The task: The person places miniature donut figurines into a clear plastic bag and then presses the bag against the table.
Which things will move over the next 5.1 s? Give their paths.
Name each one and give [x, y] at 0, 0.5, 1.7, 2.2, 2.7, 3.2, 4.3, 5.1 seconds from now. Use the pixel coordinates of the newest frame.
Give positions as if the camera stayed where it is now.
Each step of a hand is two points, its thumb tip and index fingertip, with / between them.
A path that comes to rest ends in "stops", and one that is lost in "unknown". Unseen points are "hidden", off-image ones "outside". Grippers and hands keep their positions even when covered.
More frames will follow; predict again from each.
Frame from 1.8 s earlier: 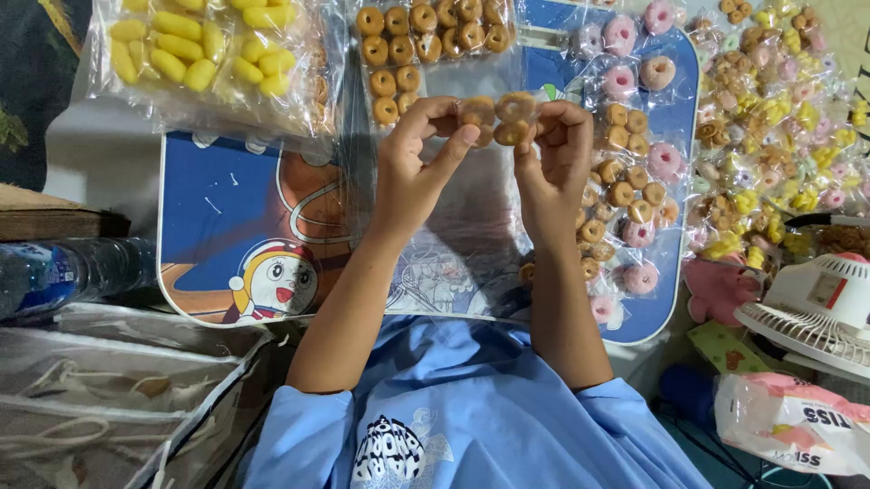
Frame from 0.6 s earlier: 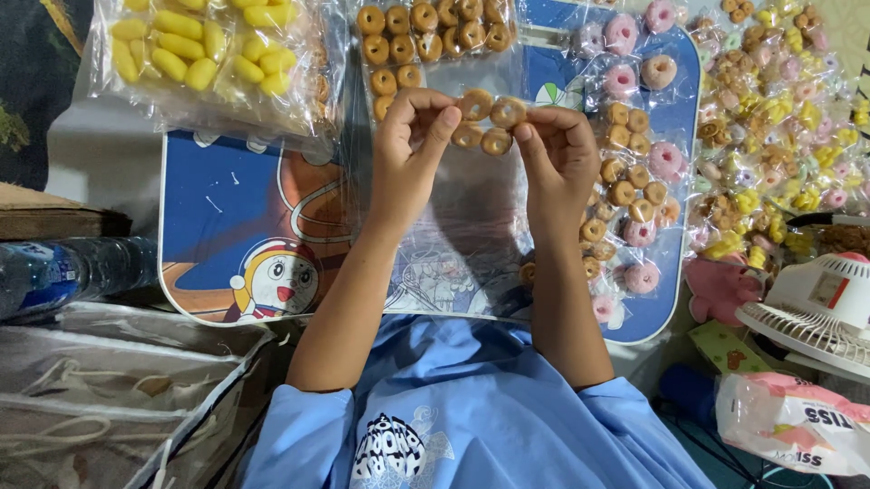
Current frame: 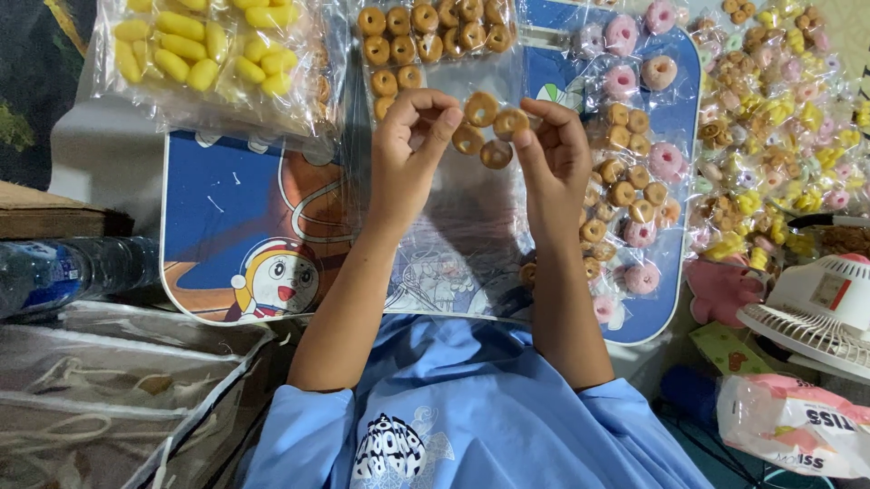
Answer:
small packet of four brown mini donuts: [489, 130] [533, 122] [458, 257] [454, 203] [430, 132] [410, 105] [396, 103] [388, 93]
large clear plastic bag of brown mini donuts: [443, 117] [443, 117] [438, 115] [433, 114] [434, 113] [427, 113] stops
left hand: [455, 114]/[456, 109] [392, 101]/[351, 37] [430, 202]/[436, 198] [433, 202]/[429, 201] [428, 199]/[426, 200] [416, 198]/[416, 200] [419, 205]/[419, 204] [420, 206]/[420, 205]
right hand: [522, 130]/[526, 104] [555, 120]/[565, 103] [482, 261]/[475, 236] [469, 225]/[468, 189] [446, 166]/[460, 122] [425, 130]/[434, 99] [424, 171]/[405, 142] [403, 160]/[385, 135]

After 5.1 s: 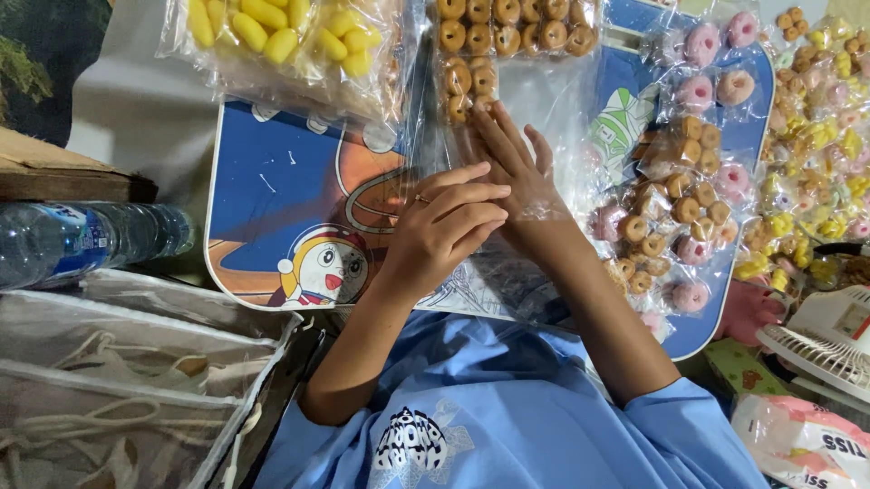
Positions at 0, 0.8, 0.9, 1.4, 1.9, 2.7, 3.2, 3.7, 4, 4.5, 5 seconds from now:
small packet of four brown mini donuts: [697, 205] [697, 205] [697, 205] [697, 205] [697, 205] [697, 205] [697, 205] [705, 212] [779, 229] [677, 104] [633, 70]
left hand: [504, 215]/[506, 216] [499, 212]/[500, 214] [501, 213]/[500, 213] [501, 211]/[502, 213] [497, 208]/[499, 210] [508, 224]/[489, 234] [509, 202]/[519, 179] [510, 200]/[522, 180] [524, 208]/[533, 187] [710, 108]/[694, 68] [662, 100]/[641, 49]
right hand: [481, 163]/[465, 134] [470, 179]/[453, 134] [469, 184]/[466, 125] [481, 164]/[477, 105] [478, 163]/[474, 106] [592, 281]/[573, 232] [758, 247]/[789, 220] [745, 229]/[791, 209] [819, 236]/[856, 221] [750, 118]/[784, 74] [680, 110]/[722, 62]

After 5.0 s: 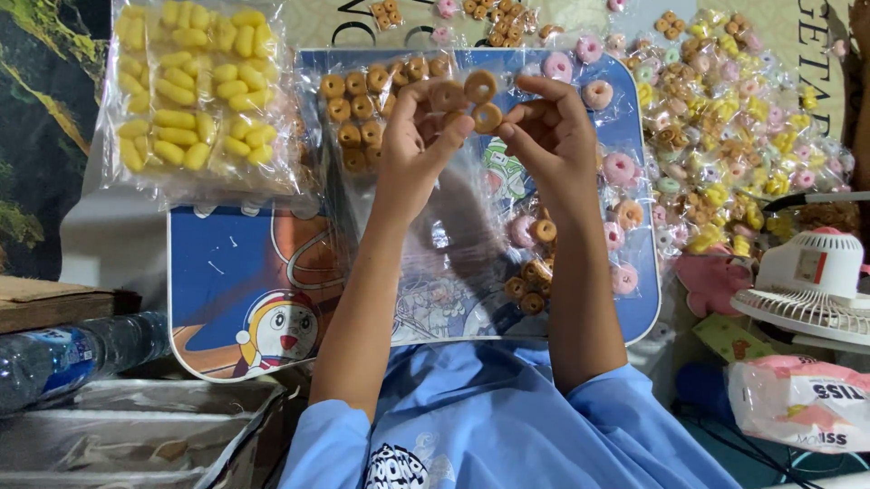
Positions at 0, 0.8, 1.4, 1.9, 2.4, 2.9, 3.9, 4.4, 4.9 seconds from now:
small packet of four brown mini donuts: [465, 105] [464, 102] [467, 100] [468, 101] [480, 101] [487, 107] [490, 120] [491, 128] [486, 131]
left hand: [468, 123]/[454, 90] [466, 126]/[454, 96] [468, 122]/[456, 92] [466, 123]/[456, 92] [466, 120]/[461, 93] [465, 120]/[469, 103] [460, 117]/[464, 122] [468, 123]/[462, 112] [472, 118]/[465, 104]
right hand: [501, 126]/[518, 83] [500, 126]/[514, 91] [503, 124]/[516, 92] [507, 124]/[521, 102] [508, 122]/[515, 99] [510, 120]/[515, 104] [518, 117]/[516, 109] [518, 117]/[518, 99] [529, 110]/[523, 107]

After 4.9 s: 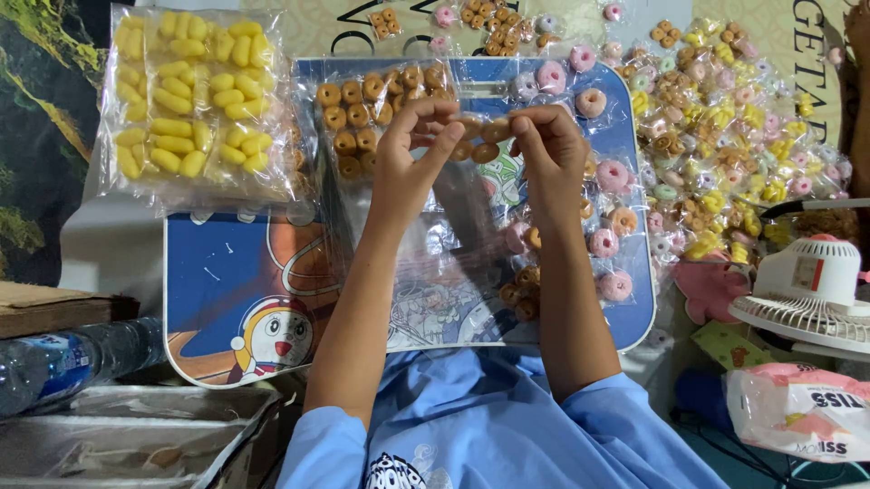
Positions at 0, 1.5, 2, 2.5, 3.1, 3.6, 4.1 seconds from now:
small packet of four brown mini donuts: [478, 139] [480, 124] [484, 126] [473, 133] [466, 133] [477, 120] [476, 121]
left hand: [463, 125]/[456, 112] [463, 136]/[462, 143] [460, 139]/[462, 154] [464, 136]/[455, 106] [455, 132]/[449, 108] [462, 134]/[454, 120] [470, 140]/[468, 126]
right hand: [520, 118]/[514, 114] [494, 137]/[503, 131] [500, 136]/[503, 116] [495, 135]/[510, 108] [492, 137]/[499, 109] [500, 131]/[509, 109] [494, 136]/[504, 108]

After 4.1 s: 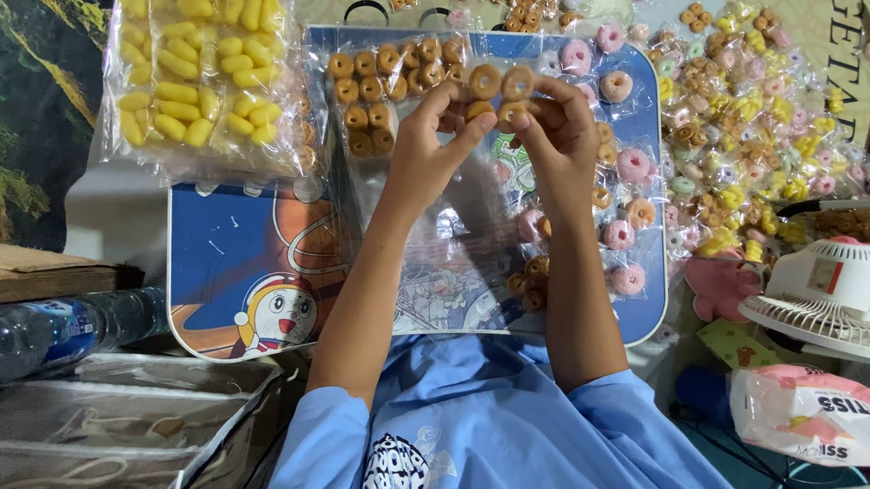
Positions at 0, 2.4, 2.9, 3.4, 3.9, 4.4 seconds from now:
small packet of four brown mini donuts: [498, 98] [522, 310] [493, 261] [520, 241] [568, 204] [567, 191]
left hand: [491, 118]/[489, 103] [511, 311]/[539, 296] [481, 245]/[480, 241] [527, 224]/[522, 227] [582, 259]/[588, 201] [402, 255]/[406, 222]

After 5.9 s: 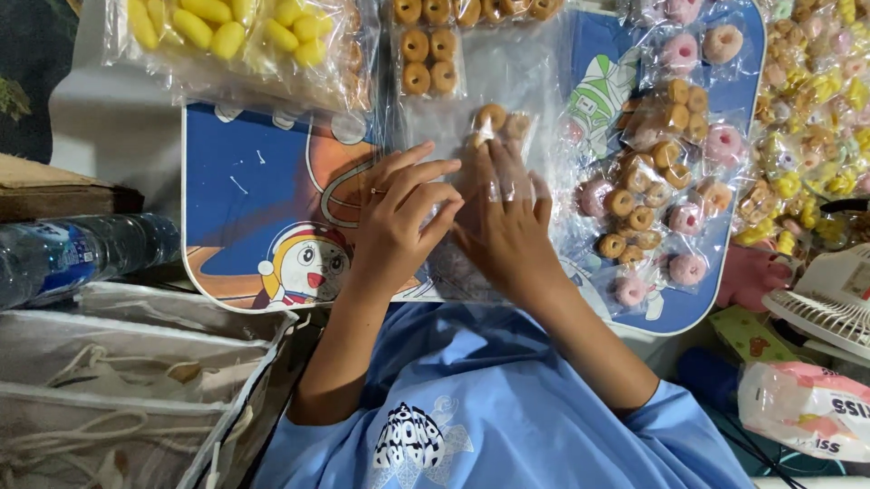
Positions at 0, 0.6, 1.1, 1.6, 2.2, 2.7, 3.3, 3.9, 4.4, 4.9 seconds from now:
small packet of four brown mini donuts: [498, 133] [501, 73] [490, 60] [484, 57] [486, 55] [497, 60] [497, 60] [497, 60] hidden hidden
small packet of four brown mini donuts: [687, 109] [687, 109] [687, 109] [687, 109] [687, 109] [687, 109] [685, 108] [687, 109] [601, 11] [552, 48]
left hand: [466, 198]/[458, 198] [457, 195]/[452, 202] [456, 194]/[454, 200] [456, 195]/[455, 200] [459, 191]/[459, 197] [474, 195]/[470, 196] [477, 208]/[462, 162] [465, 200]/[456, 158] [621, 94]/[617, 50] [584, 72]/[588, 50]
right hand: [448, 227]/[482, 153] [462, 157]/[482, 89] [445, 142]/[475, 72] [454, 143]/[465, 74] [450, 157]/[484, 78] [530, 289]/[518, 248] [666, 178]/[682, 143] [666, 176]/[692, 136] [584, 172]/[659, 78] [583, 111]/[610, 64]

